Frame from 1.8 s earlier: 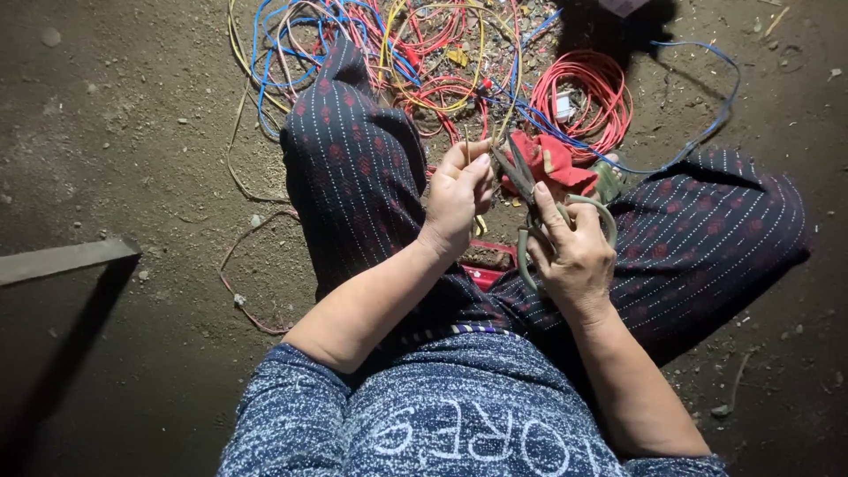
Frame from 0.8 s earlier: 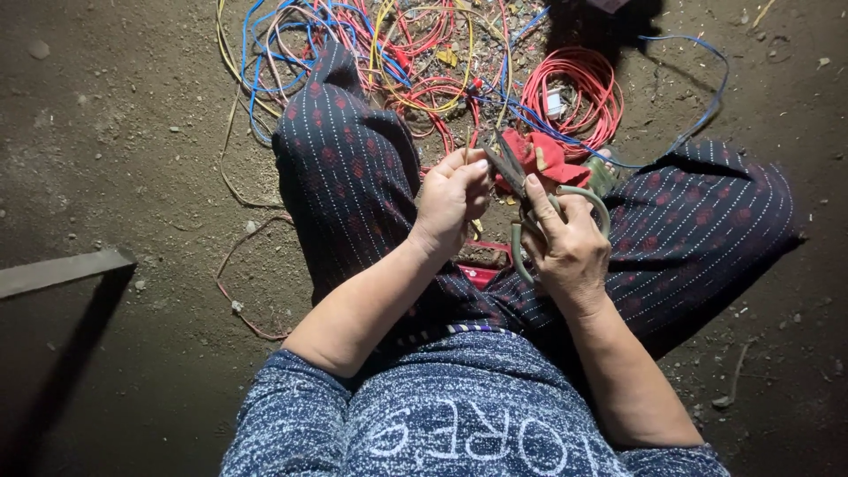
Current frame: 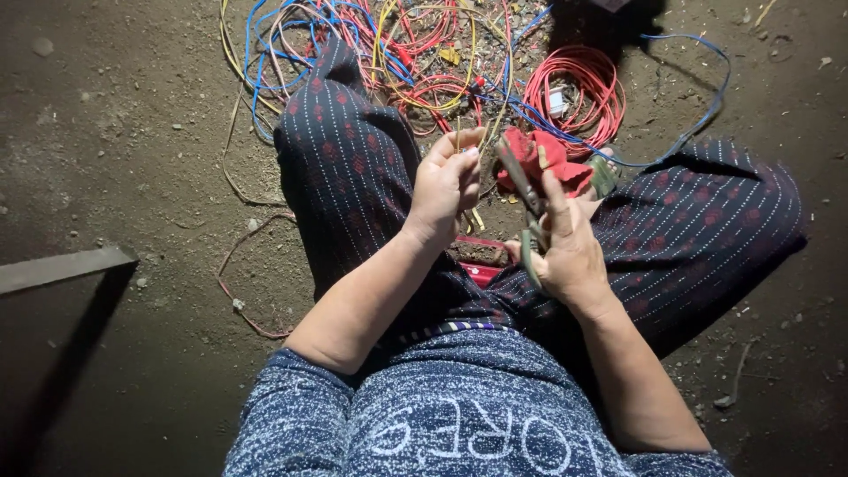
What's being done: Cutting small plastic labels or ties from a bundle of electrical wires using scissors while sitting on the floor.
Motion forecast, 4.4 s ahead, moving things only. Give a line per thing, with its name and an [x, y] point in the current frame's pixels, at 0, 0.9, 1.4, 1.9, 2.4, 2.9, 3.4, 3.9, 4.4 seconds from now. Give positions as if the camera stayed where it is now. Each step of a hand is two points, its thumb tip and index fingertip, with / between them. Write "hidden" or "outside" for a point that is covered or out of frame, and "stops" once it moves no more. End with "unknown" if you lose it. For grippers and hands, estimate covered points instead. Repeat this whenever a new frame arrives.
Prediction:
large scissors with gray-green handles: [535, 211] [522, 209] [523, 205] [585, 171] [524, 211] [524, 207] [524, 207] [541, 206] [529, 206]
pale yellow wire: [484, 143] [486, 151] [491, 151] [509, 161] [487, 161] [493, 161] [495, 164] [501, 166] [491, 164]
left hand: [474, 151]/[481, 131] [467, 148]/[476, 130] [468, 152]/[476, 136] [501, 180]/[511, 165] [469, 155]/[477, 139] [472, 159]/[477, 144] [478, 164]/[479, 157] [461, 148]/[471, 132] [467, 152]/[478, 134]
right hand: [507, 243]/[550, 173] [511, 229]/[521, 189] [514, 225]/[525, 184] [575, 192]/[599, 149] [510, 237]/[525, 193] [514, 226]/[523, 187] [517, 225]/[526, 184] [529, 225]/[544, 181] [520, 223]/[527, 182]

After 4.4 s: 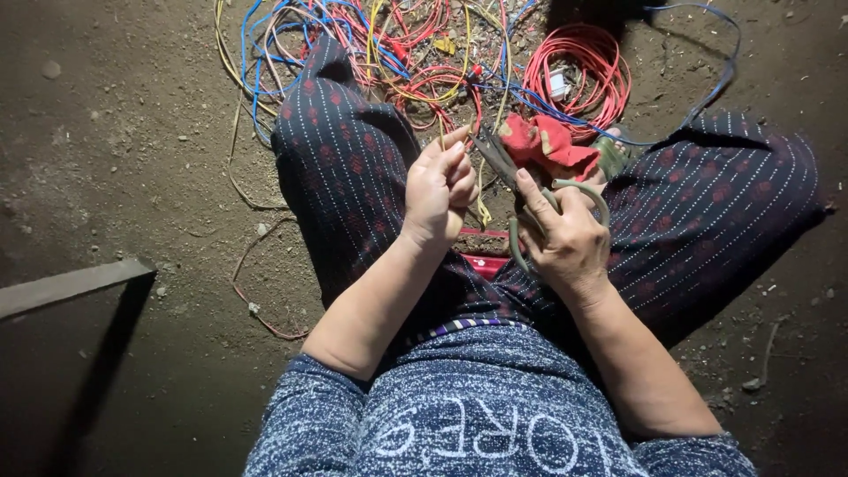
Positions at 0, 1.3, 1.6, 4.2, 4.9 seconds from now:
large scissors with gray-green handles: [523, 196] [521, 204] [519, 202] [570, 235] [525, 215]
left hand: [456, 146]/[466, 127] [462, 158]/[468, 136] [462, 159]/[468, 135] [476, 169]/[478, 145] [461, 158]/[465, 137]
right hand: [516, 214]/[519, 172] [512, 228]/[517, 184] [511, 224]/[516, 182] [525, 269]/[583, 217] [517, 239]/[522, 193]

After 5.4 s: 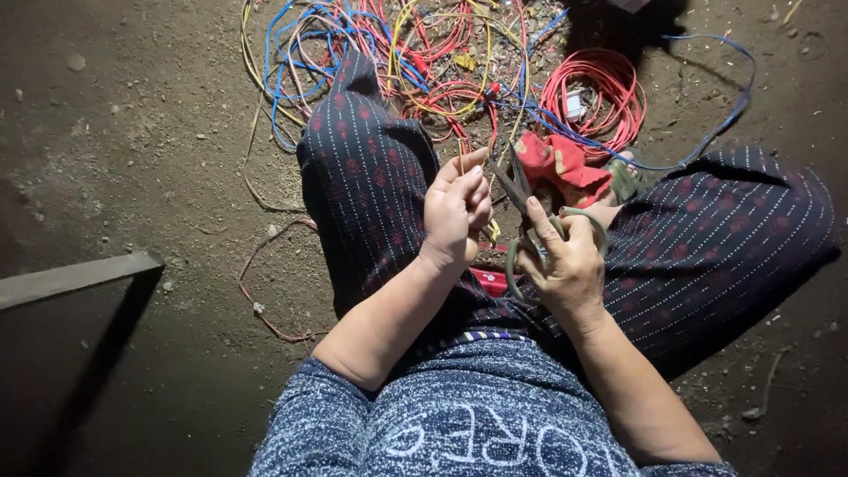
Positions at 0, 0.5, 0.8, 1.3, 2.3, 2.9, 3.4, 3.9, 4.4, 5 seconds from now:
large scissors with gray-green handles: [529, 221] [529, 218] [533, 215] [563, 205] [528, 213] [528, 211] [528, 210] [527, 210] [548, 217] [528, 213]
left hand: [476, 170]/[483, 149] [478, 173]/[486, 151] [481, 171]/[487, 151] [482, 177]/[488, 157] [478, 170]/[485, 151] [486, 175]/[490, 162] [492, 178]/[496, 167] [488, 176]/[494, 165] [483, 174]/[492, 149] [476, 167]/[486, 140]
right hand: [519, 244]/[527, 200] [520, 241]/[530, 199] [520, 237]/[534, 194] [550, 217]/[573, 175] [517, 237]/[532, 195] [517, 233]/[532, 189] [516, 230]/[530, 188] [522, 228]/[527, 190] [513, 247]/[556, 185] [520, 236]/[528, 194]

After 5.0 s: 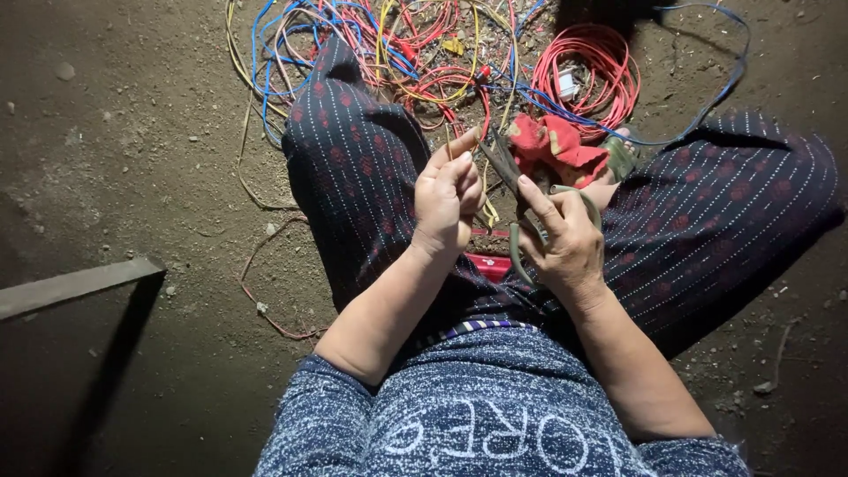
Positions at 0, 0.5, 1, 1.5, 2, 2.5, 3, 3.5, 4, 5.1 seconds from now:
large scissors with gray-green handles: [522, 200] [522, 198] [521, 196] [522, 197] [528, 202] [541, 214] [536, 204] [525, 198] [523, 197] [592, 159]
pale yellow wire: [486, 156] [492, 155] [496, 155] [497, 155] [497, 150] [501, 142] [495, 147] [489, 149] [489, 149] [514, 182]
left hand: [465, 156]/[474, 128] [473, 161]/[478, 134] [480, 165]/[486, 142] [476, 164]/[484, 145] [481, 167]/[491, 145] [485, 170]/[498, 147] [473, 161]/[485, 131] [470, 156]/[481, 127] [469, 157]/[479, 128] [532, 230]/[547, 206]
right hand: [516, 224]/[521, 180] [514, 219]/[523, 178] [511, 218]/[522, 173] [515, 217]/[521, 175] [518, 223]/[526, 179] [527, 229]/[537, 181] [506, 243]/[538, 173] [499, 240]/[524, 178] [517, 227]/[525, 179] [573, 186]/[596, 142]

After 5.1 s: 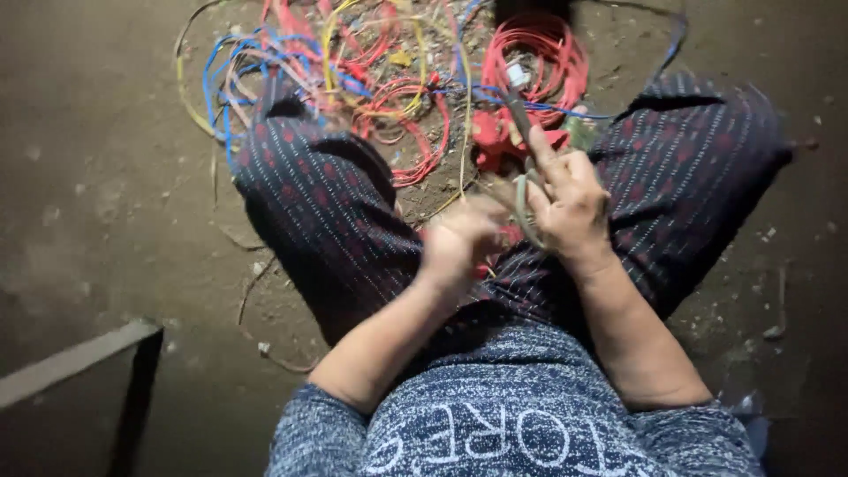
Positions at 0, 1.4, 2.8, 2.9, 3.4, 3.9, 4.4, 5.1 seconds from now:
large scissors with gray-green handles: [533, 151] [478, 204] stops
pale yellow wire: [462, 188] [444, 162] [444, 164] [443, 162] [442, 164] [442, 166] stops
left hand: [489, 232]/[499, 205] [423, 175]/[423, 153] [430, 178]/[431, 159] [426, 174]/[427, 156] [422, 173]/[422, 147] [422, 176]/[423, 150] [428, 179]/[428, 156] [434, 183]/[436, 165]
right hand: [522, 181]/[531, 135] [475, 228]/[474, 185] [478, 228]/[472, 183] [478, 237]/[476, 181] [475, 233]/[478, 180] [478, 227]/[477, 184] stops

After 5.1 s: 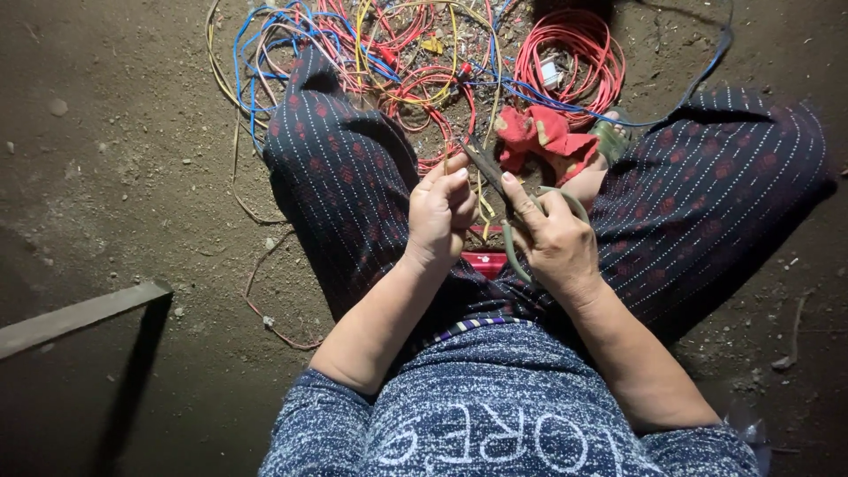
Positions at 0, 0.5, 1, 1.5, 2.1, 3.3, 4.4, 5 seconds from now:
large scissors with gray-green handles: [509, 199] [519, 211] [539, 225] [545, 218] [530, 208] [531, 203] [555, 230] [601, 233]
pale yellow wire: [478, 159] [476, 145] [464, 161] [472, 144] [473, 146] [490, 146] [456, 171] [452, 174]
left hand: [462, 173]/[465, 155] [463, 173]/[470, 155] [466, 190]/[481, 172] [462, 179]/[475, 151] [464, 173]/[475, 145] [480, 184]/[487, 162] [468, 204]/[492, 187] [471, 209]/[501, 189]
right hand: [504, 218]/[503, 176] [511, 230]/[513, 182] [540, 255]/[535, 207] [531, 258]/[544, 189] [531, 235]/[529, 193] [524, 229]/[528, 185] [565, 261]/[554, 214] [614, 292]/[585, 217]

